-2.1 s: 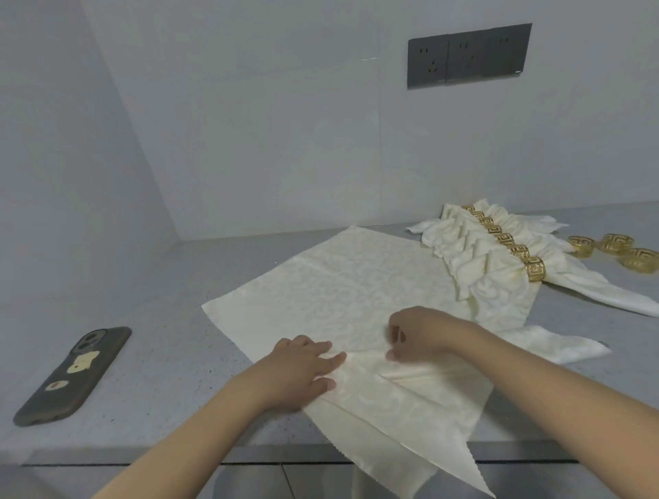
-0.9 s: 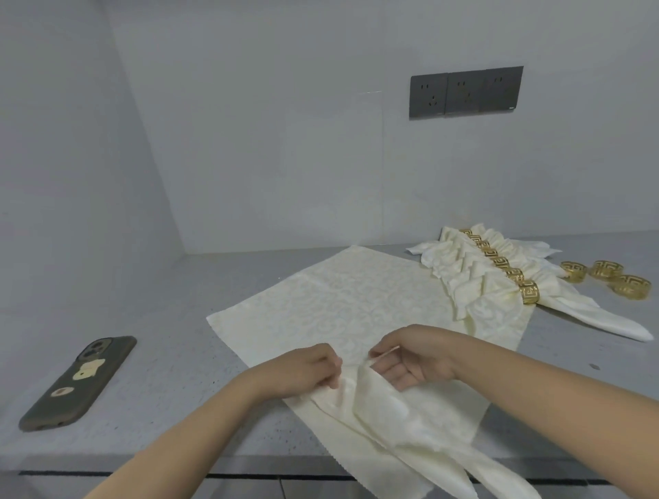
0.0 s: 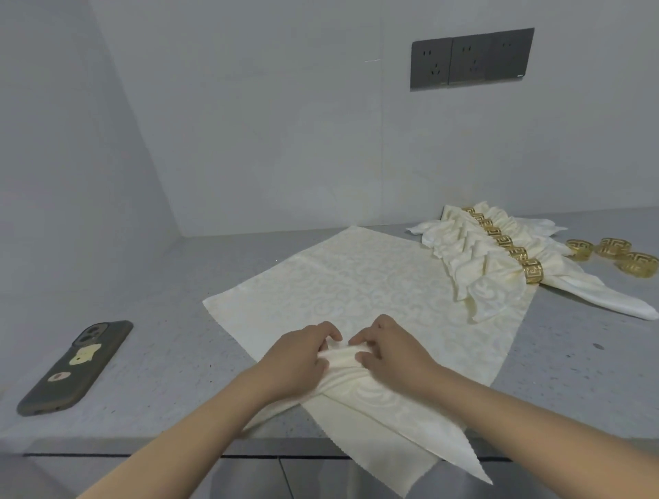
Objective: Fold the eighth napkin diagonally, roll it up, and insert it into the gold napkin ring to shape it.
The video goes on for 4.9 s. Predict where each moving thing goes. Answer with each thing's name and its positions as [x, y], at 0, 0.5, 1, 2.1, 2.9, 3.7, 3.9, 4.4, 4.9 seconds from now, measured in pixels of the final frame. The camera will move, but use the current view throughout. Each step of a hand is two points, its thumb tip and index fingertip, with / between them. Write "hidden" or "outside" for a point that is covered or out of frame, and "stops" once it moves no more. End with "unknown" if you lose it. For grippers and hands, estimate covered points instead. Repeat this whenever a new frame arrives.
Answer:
cream patterned cloth napkin: [347, 370] [347, 387] [351, 369] [355, 357] [357, 358] [358, 350] [361, 347] [358, 348] [385, 333]
left hand: [325, 354]/[341, 332] [339, 376]/[355, 346] [328, 366]/[355, 346] [334, 354]/[356, 342] [356, 369]/[355, 348] [352, 347]/[356, 332] [353, 345]/[358, 330] [354, 344]/[356, 338] [380, 333]/[384, 328]
right hand: [356, 348]/[348, 336] [346, 407]/[342, 367] [363, 361]/[355, 357] [362, 354]/[356, 347] [362, 370]/[362, 361] [364, 349]/[361, 351] [363, 346]/[358, 330] [360, 347]/[356, 336] [388, 330]/[383, 322]

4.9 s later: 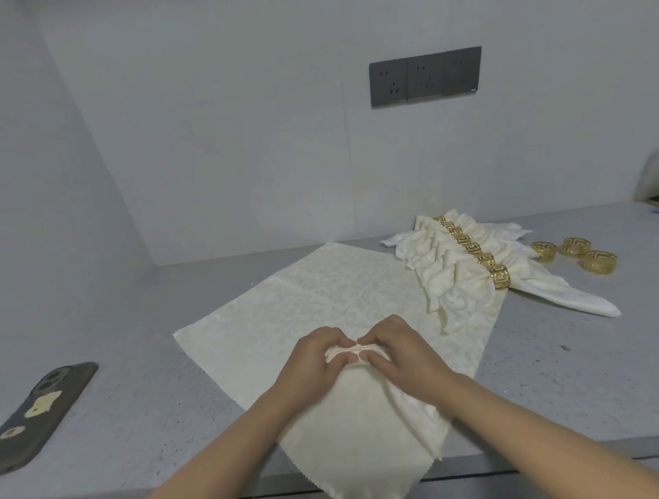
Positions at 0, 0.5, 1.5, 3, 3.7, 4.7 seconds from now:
cream patterned cloth napkin: [358, 353] [444, 305] [486, 265] [401, 278] [410, 287] [421, 297]
gold napkin ring: [598, 262] [598, 262] [583, 259] [478, 294] [474, 305] [474, 303]
left hand: [354, 352]/[356, 348] [426, 306]/[425, 302] [471, 263]/[468, 262] [385, 290]/[383, 284] [396, 294]/[393, 290] [402, 299]/[406, 290]
right hand: [361, 349]/[356, 342] [461, 290]/[451, 284] [579, 263]/[582, 252] [464, 301]/[471, 280] [463, 307]/[468, 288] [468, 300]/[463, 280]

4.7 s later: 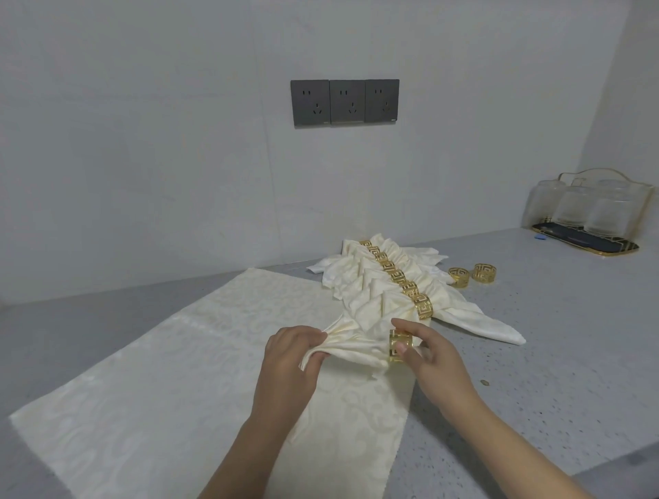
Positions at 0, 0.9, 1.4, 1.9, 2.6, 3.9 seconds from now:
cream patterned cloth napkin: [345, 343] [346, 353] [347, 355] [347, 354] [355, 360] [360, 389]
gold napkin ring: [399, 346] [382, 368] [379, 370] [378, 376] [382, 366] [385, 382]
left hand: [324, 348]/[328, 336] [323, 354]/[328, 343] [325, 355]/[331, 343] [322, 354]/[328, 343] [334, 367]/[342, 358] [353, 398]/[369, 374]
right hand: [393, 342]/[387, 320] [375, 376]/[385, 374] [370, 369]/[428, 386] [364, 386]/[377, 353] [362, 378]/[364, 330] [377, 404]/[374, 369]

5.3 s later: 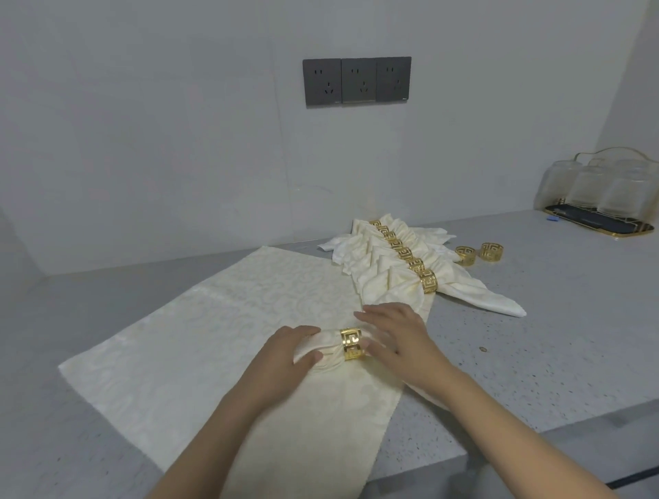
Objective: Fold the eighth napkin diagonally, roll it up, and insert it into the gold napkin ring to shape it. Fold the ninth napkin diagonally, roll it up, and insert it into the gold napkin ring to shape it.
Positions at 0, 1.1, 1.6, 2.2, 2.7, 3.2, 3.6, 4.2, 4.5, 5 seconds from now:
cream patterned cloth napkin: [332, 348] [335, 360] [339, 335] [339, 336] [370, 327] [458, 318] [441, 295] [437, 302] [427, 321] [427, 321]
gold napkin ring: [352, 344] [353, 350] [357, 327] [357, 334] [388, 319] [465, 307] [445, 291] [445, 295] stops
left hand: [320, 350]/[322, 324] [316, 341]/[299, 362] [336, 337]/[335, 319] [362, 338]/[330, 316] [380, 334]/[354, 287] [452, 303]/[420, 273] [417, 285]/[403, 277] [409, 287]/[398, 281] [384, 308]/[379, 302] [306, 399]/[296, 371]
right hand: [355, 337]/[353, 309] [380, 332]/[395, 354] [383, 303]/[406, 333] [383, 301]/[402, 333] [413, 275]/[407, 302] [491, 301]/[485, 306] [469, 276]/[468, 277] [469, 279]/[468, 270] [419, 294]/[413, 282] [319, 382]/[315, 367]

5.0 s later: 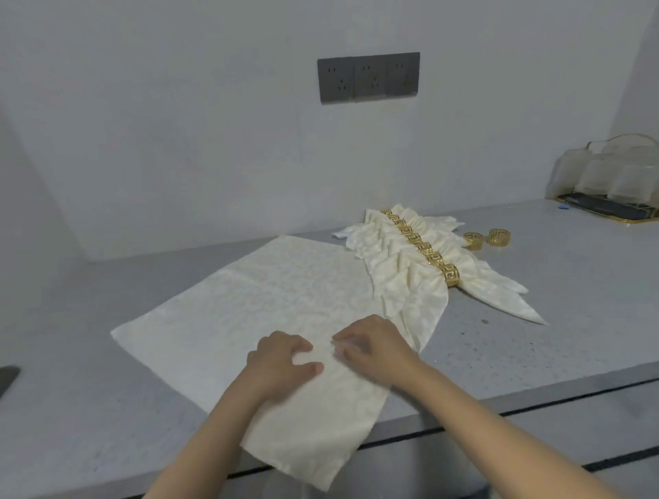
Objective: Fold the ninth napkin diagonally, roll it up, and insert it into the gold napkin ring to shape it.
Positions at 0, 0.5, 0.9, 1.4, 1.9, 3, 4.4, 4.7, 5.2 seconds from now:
cream patterned cloth napkin: [288, 317] [286, 316] [285, 319] [285, 318] [298, 314] [247, 331] [294, 329] [297, 327] [307, 330]
left hand: [322, 359]/[313, 338] [277, 359]/[277, 358] [300, 395]/[291, 382] [305, 370]/[298, 364] [290, 314]/[290, 326] [219, 291]/[197, 319] [283, 322]/[263, 298] [276, 326]/[259, 302] [276, 326]/[264, 303]
right hand: [333, 344]/[330, 333] [311, 360]/[313, 353] [314, 386]/[321, 378] [312, 344]/[324, 353] [355, 310]/[352, 307] [302, 299]/[344, 305] [375, 308]/[378, 291] [380, 306]/[380, 286] [406, 313]/[409, 288]

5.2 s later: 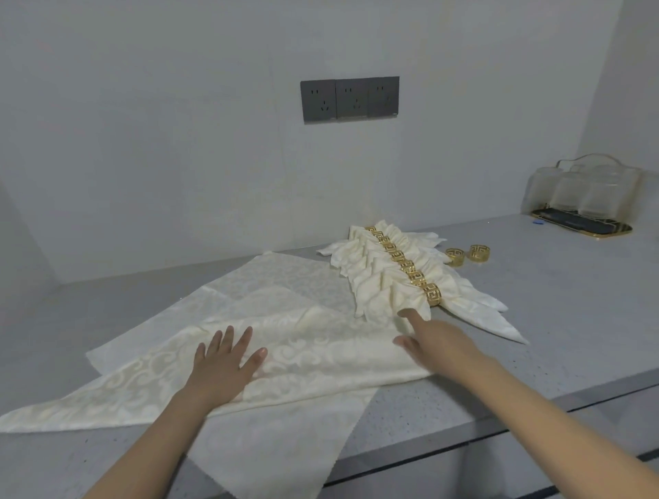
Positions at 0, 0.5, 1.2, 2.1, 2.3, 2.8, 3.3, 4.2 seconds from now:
cream patterned cloth napkin: [293, 353] [300, 352] [293, 354] [273, 357] [267, 356] [255, 382] [257, 380] [261, 376]
left hand: [261, 350]/[249, 324] [267, 350]/[254, 326] [269, 347]/[263, 337] [253, 299]/[241, 287] [235, 311]/[225, 308] [214, 334]/[192, 340] [214, 318]/[203, 333] [232, 309]/[231, 314]
right hand: [392, 333]/[395, 307] [420, 331]/[423, 318] [356, 330]/[356, 330] [305, 300]/[316, 298] [305, 300]/[311, 300] [295, 320]/[301, 312] [297, 309]/[299, 306] [281, 302]/[279, 304]

